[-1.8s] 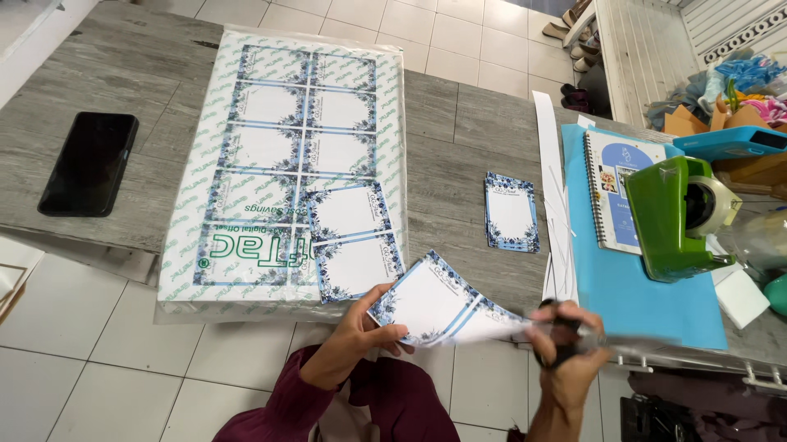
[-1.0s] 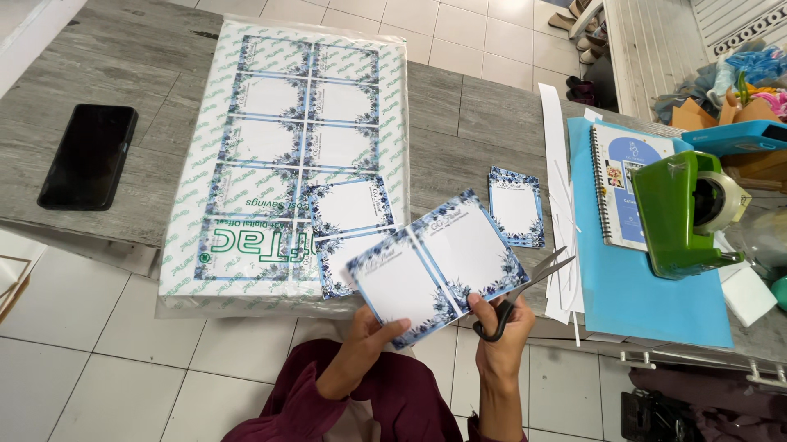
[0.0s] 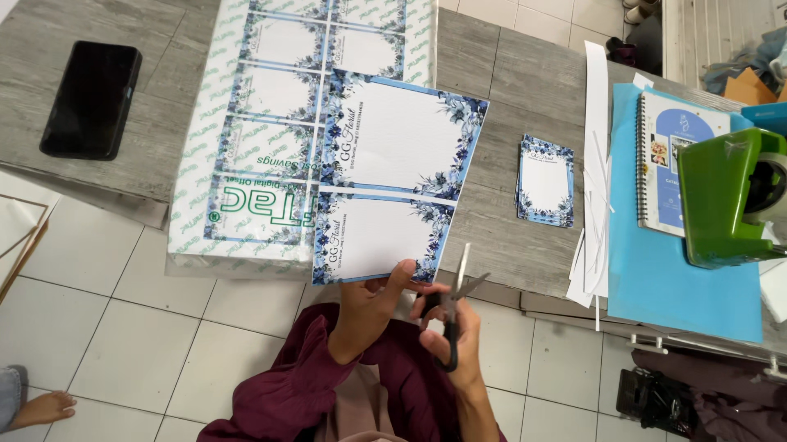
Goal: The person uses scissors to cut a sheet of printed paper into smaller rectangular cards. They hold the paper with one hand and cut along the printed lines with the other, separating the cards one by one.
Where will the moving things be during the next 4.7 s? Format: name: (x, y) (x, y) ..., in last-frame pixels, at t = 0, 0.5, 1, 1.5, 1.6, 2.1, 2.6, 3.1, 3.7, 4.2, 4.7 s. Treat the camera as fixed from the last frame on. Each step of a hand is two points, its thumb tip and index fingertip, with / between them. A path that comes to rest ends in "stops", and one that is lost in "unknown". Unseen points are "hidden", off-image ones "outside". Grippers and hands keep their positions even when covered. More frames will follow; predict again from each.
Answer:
black-handled scissors: (451, 307) (429, 317) (429, 314) (429, 313) (429, 314) (430, 314) (431, 316) (432, 317) (436, 318) (438, 322) (439, 326)
blue floral card sheet: (393, 184) (393, 190) (398, 193) (397, 193) (395, 193) (400, 196) (407, 198) (411, 203) (414, 211) (414, 216) (412, 222)
left hand: (412, 264)/(412, 271) (416, 270)/(417, 268) (419, 270)/(419, 270) (418, 271)/(418, 268) (420, 271)/(418, 270) (420, 270)/(421, 277) (423, 276)/(422, 284) (428, 281)/(422, 288) (429, 289)/(431, 288) (427, 293)/(428, 281) (429, 301)/(427, 294)
right hand: (424, 332)/(423, 291) (395, 331)/(404, 306) (394, 326)/(407, 307) (394, 323)/(407, 311) (395, 322)/(408, 312) (396, 323)/(409, 317) (399, 322)/(412, 319) (404, 319)/(415, 315) (407, 313)/(419, 306) (410, 306)/(427, 316) (414, 306)/(426, 311)

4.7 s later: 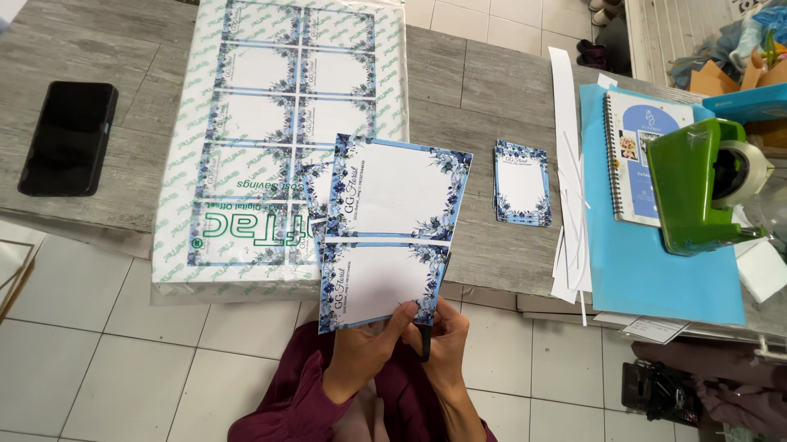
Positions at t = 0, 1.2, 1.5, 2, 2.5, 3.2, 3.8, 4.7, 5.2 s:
black-handled scissors: (425, 334) (444, 320) (444, 320) (449, 320) (450, 323) (456, 312) (454, 312) (453, 314) (467, 295)
blue floral card sheet: (390, 235) (404, 255) (401, 255) (405, 264) (405, 268) (408, 275) (406, 277) (404, 278) (410, 287)
left hand: (412, 310)/(410, 304) (410, 321)/(405, 300) (411, 324)/(407, 307) (411, 327)/(404, 302) (411, 331)/(403, 307) (410, 332)/(395, 310) (410, 340)/(396, 307) (410, 341)/(398, 308) (413, 347)/(404, 318)
right hand: (400, 317)/(411, 320) (403, 323)/(416, 319) (406, 324)/(416, 317) (407, 317)/(414, 307) (413, 313)/(418, 307) (420, 311)/(422, 302) (425, 307)/(423, 303) (424, 309)/(424, 304) (429, 306)/(429, 298)

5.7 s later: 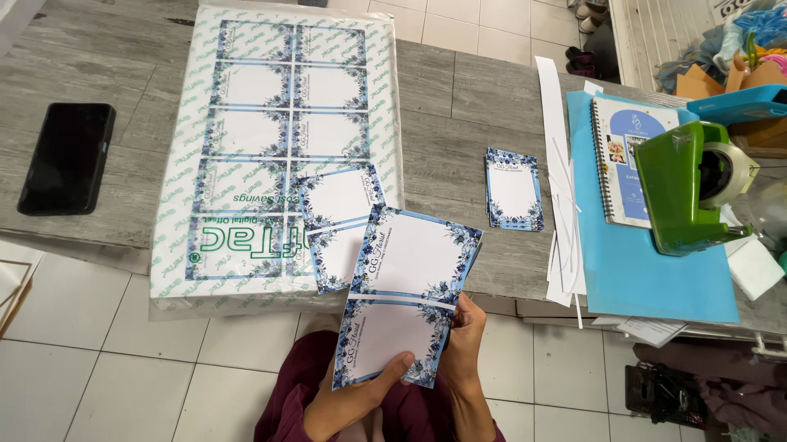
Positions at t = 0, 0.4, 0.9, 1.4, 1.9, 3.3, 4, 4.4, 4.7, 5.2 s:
black-handled scissors: (459, 309) (459, 309) (487, 246) (492, 275) (511, 281) (408, 337) (418, 325) stops
blue floral card sheet: (405, 297) (405, 298) (422, 314) (408, 291) (403, 277) (415, 212) (430, 234) (428, 233) stops
left hand: (409, 355)/(400, 327) (409, 357)/(396, 327) (411, 369)/(389, 336) (389, 341)/(384, 315) (335, 293)/(342, 254) (403, 264)/(408, 276) (413, 282)/(401, 314) (412, 283)/(411, 299) (411, 281)/(402, 311) (412, 283)/(374, 320)
right hand: (425, 312)/(426, 308) (430, 307)/(427, 301) (458, 285)/(461, 284) (483, 273)/(474, 253) (474, 288)/(486, 278) (382, 369)/(382, 324) (381, 342)/(393, 322) (381, 335)/(396, 324) (383, 332)/(396, 327) (384, 331)/(399, 332)

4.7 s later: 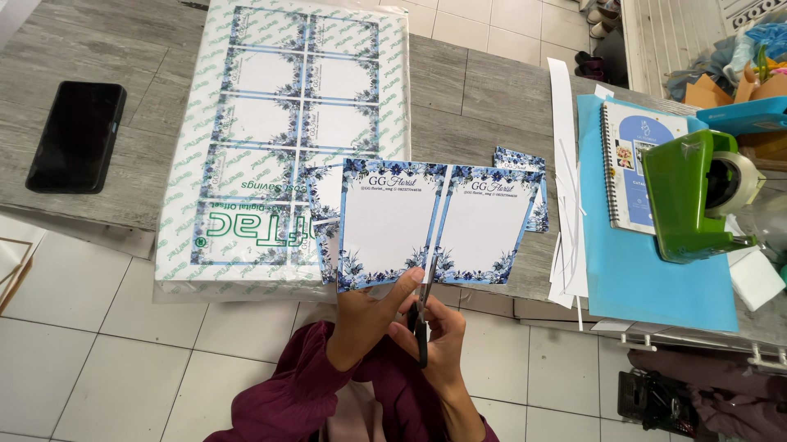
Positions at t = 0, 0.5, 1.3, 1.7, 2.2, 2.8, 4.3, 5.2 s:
black-handled scissors: (421, 313) (421, 312) (426, 311) (424, 309) (427, 308) (428, 313) (437, 311) (436, 310)
blue floral card sheet: (437, 223) (435, 222) (441, 234) (435, 230) (440, 237) (445, 246) (446, 256) (424, 240)
left hand: (417, 274)/(407, 302) (418, 276)/(379, 310) (424, 286)/(414, 304) (418, 283)/(416, 300) (413, 281)/(413, 316) (417, 288)/(414, 326) (417, 298)/(411, 325) (400, 282)/(388, 298)
right hand: (388, 323)/(401, 318) (388, 322)/(403, 324) (392, 318)/(419, 331) (393, 314)/(407, 320) (394, 313)/(430, 329) (401, 315)/(432, 329) (417, 312)/(437, 331) (409, 331)/(412, 319)

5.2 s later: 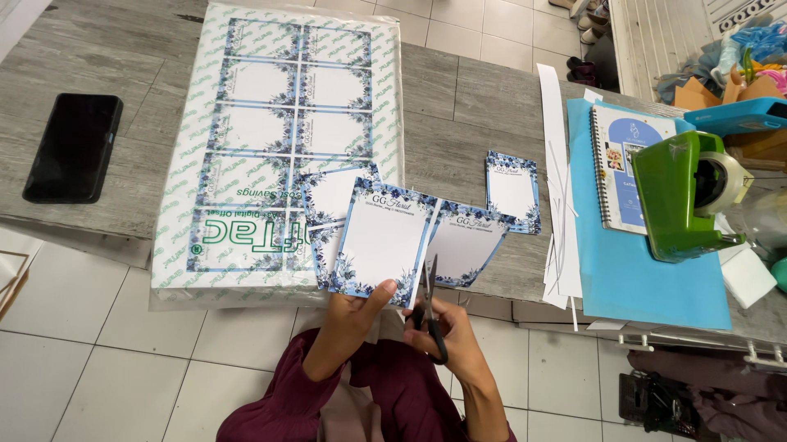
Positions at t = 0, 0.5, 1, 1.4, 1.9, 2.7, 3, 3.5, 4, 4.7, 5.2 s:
black-handled scissors: (429, 312) (427, 310) (440, 307) (436, 306) (435, 305) (434, 289) (431, 274) (431, 245) (469, 271) (414, 326) (410, 323)
blue floral card sheet: (416, 243) (416, 245) (428, 268) (429, 263) (423, 260) (418, 251) (414, 245) (380, 238) (374, 229) (397, 228) (391, 233)
left hand: (393, 285)/(381, 301) (395, 290)/(392, 306) (413, 312)/(412, 302) (411, 306)/(403, 302) (410, 303)/(402, 293) (407, 292)/(390, 279) (402, 284)/(356, 274) (395, 276)/(356, 271) (392, 272)/(388, 279) (408, 281)/(403, 300) (402, 283)/(399, 291)
right hand: (403, 334)/(406, 322) (403, 332)/(403, 318) (413, 300)/(419, 303) (413, 297)/(413, 293) (415, 300)/(416, 301) (421, 281)/(420, 290) (429, 287)/(429, 291) (418, 259)/(419, 257) (445, 267)/(460, 263) (381, 339)/(387, 323) (379, 334)/(387, 325)

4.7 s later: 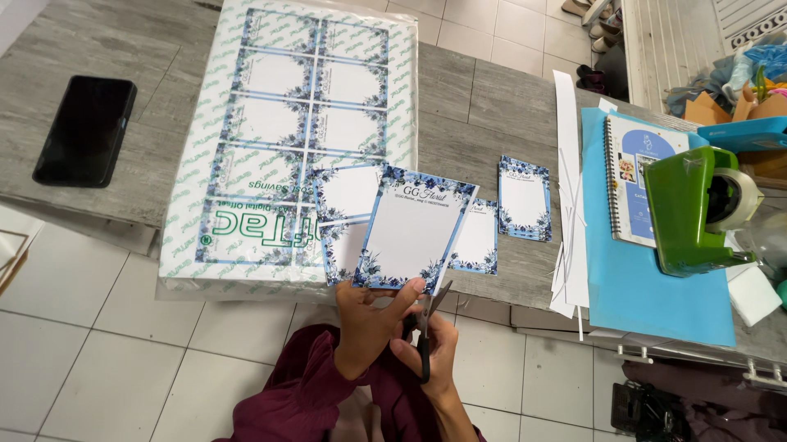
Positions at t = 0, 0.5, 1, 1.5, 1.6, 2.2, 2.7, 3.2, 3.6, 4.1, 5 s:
black-handled scissors: (424, 329) (421, 325) (419, 321) (417, 321) (421, 322) (424, 320) (425, 322) (426, 320) (434, 313) (433, 320) (436, 324)
blue floral card sheet: (413, 230) (407, 235) (405, 231) (404, 229) (412, 234) (410, 238) (413, 244) (410, 249) (421, 247) (419, 256) (424, 266)
left hand: (421, 283)/(415, 303) (416, 285)/(412, 293) (415, 279)/(408, 285) (417, 278)/(413, 298) (419, 282)/(415, 299) (422, 288)/(414, 307) (423, 295)/(418, 307) (421, 297)/(413, 306) (410, 289)/(415, 308) (409, 296)/(411, 308) (414, 304)/(415, 330)
right hand: (392, 341)/(397, 325) (389, 335)/(396, 326) (388, 327)/(399, 329) (387, 326)/(398, 331) (389, 325)/(401, 326) (395, 318)/(410, 327) (400, 316)/(416, 328) (402, 310)/(420, 328) (406, 309)/(411, 314) (403, 310)/(415, 317) (415, 306)/(426, 314)

